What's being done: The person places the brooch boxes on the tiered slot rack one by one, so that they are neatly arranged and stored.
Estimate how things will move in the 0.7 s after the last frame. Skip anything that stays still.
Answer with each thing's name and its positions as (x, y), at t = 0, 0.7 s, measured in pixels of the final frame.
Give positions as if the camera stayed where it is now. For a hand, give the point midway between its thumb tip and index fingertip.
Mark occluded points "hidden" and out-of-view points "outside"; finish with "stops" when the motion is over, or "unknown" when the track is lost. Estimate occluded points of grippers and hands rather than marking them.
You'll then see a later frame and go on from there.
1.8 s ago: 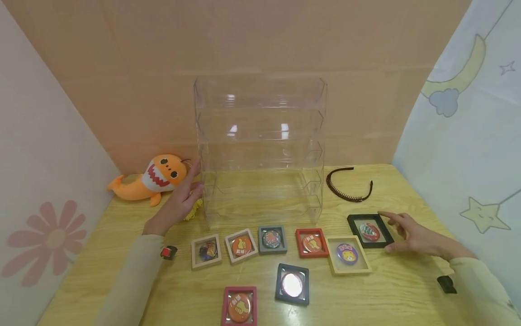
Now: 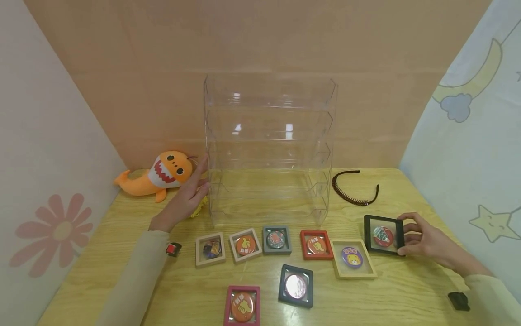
right hand: (405, 236) (415, 227)

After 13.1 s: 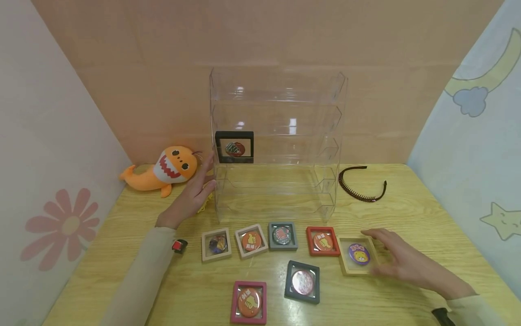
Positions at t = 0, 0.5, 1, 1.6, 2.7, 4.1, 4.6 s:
yellow brooch box with purple badge: (359, 255) (360, 255) (360, 256) (363, 258) (366, 258) (352, 235) (342, 224)
right hand: (371, 254) (376, 257) (378, 259) (382, 260) (391, 253) (383, 236) (374, 226)

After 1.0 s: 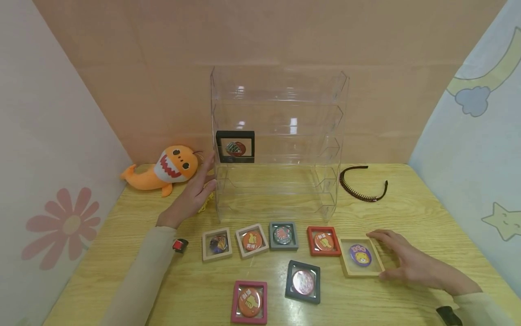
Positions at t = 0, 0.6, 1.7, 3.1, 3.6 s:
yellow brooch box with purple badge: (361, 256) (364, 258) (367, 258) (353, 235) (343, 224)
right hand: (379, 259) (384, 260) (392, 253) (384, 236) (376, 226)

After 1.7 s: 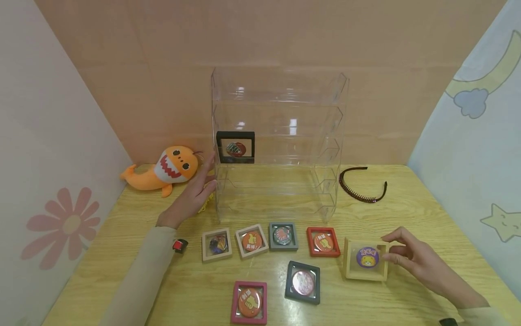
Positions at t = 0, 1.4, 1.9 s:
yellow brooch box with purple badge: (366, 259) (352, 236) (342, 225)
right hand: (392, 254) (383, 237) (375, 227)

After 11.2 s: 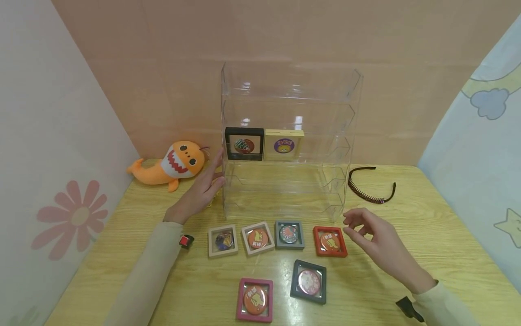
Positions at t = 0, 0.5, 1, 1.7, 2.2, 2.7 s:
right hand: (350, 226) (350, 239) (344, 243) (345, 245) (347, 249) (351, 244)

